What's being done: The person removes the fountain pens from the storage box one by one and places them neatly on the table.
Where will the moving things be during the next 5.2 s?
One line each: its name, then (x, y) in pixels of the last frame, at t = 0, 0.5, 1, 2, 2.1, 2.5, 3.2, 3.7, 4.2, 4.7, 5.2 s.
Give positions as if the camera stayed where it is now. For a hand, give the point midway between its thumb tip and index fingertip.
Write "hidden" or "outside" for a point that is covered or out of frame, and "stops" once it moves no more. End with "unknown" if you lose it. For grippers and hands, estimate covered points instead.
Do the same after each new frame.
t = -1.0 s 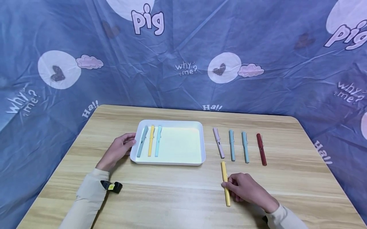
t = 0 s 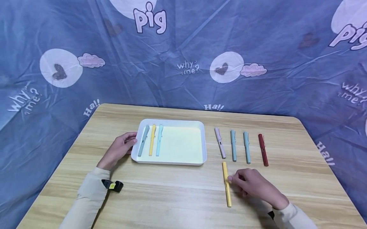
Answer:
right hand: (237, 186) (237, 176) (232, 168) (219, 157) (218, 156) (209, 151) (193, 144) (179, 141) (167, 139) (164, 138) (162, 140)

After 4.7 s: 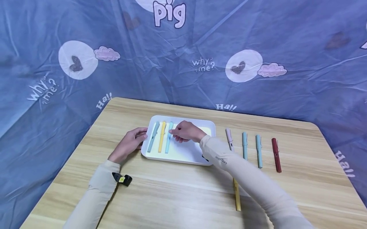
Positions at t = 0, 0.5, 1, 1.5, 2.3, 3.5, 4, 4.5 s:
light blue fountain pen: (169, 137) (169, 137) (169, 137) (170, 137) (171, 137) (171, 135) (173, 132) (180, 131)
right hand: (175, 136) (173, 138) (172, 139) (173, 140) (174, 140) (174, 138) (177, 134) (185, 134)

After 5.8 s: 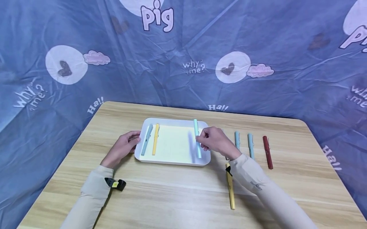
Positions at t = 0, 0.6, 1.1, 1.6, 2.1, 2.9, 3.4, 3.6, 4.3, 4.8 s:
light blue fountain pen: (197, 139) (212, 145) (227, 154) (239, 164) (245, 173) (246, 184) (246, 186) stops
right hand: (203, 143) (219, 148) (234, 159) (247, 168) (251, 178) (254, 188) (254, 192) stops

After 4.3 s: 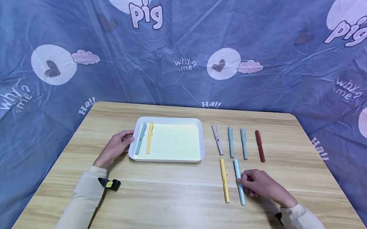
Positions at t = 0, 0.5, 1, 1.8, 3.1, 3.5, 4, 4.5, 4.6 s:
light blue fountain pen: (239, 182) (239, 182) (239, 182) (236, 181) (227, 185) stops
right hand: (246, 187) (246, 187) (245, 187) (245, 187) (245, 167) (240, 162) (231, 154) (219, 148) (216, 146)

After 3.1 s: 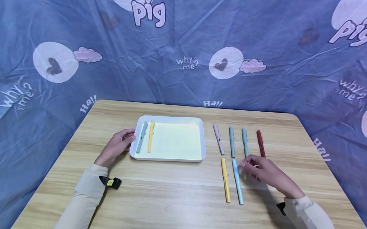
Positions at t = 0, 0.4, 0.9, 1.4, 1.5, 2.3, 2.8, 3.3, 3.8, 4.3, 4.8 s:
right hand: (246, 167) (242, 162) (232, 154) (221, 148) (218, 146) (194, 137) (181, 135) (171, 134) (161, 131) (155, 131) (152, 134)

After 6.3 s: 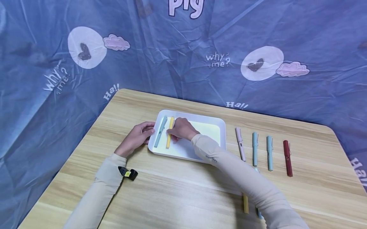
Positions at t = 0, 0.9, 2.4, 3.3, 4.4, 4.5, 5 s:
yellow fountain pen: (170, 133) (172, 132) (203, 133) (248, 160) (268, 176) (270, 178) (274, 190)
right hand: (173, 136) (174, 135) (207, 137) (254, 165) (276, 183) (278, 185) (282, 199)

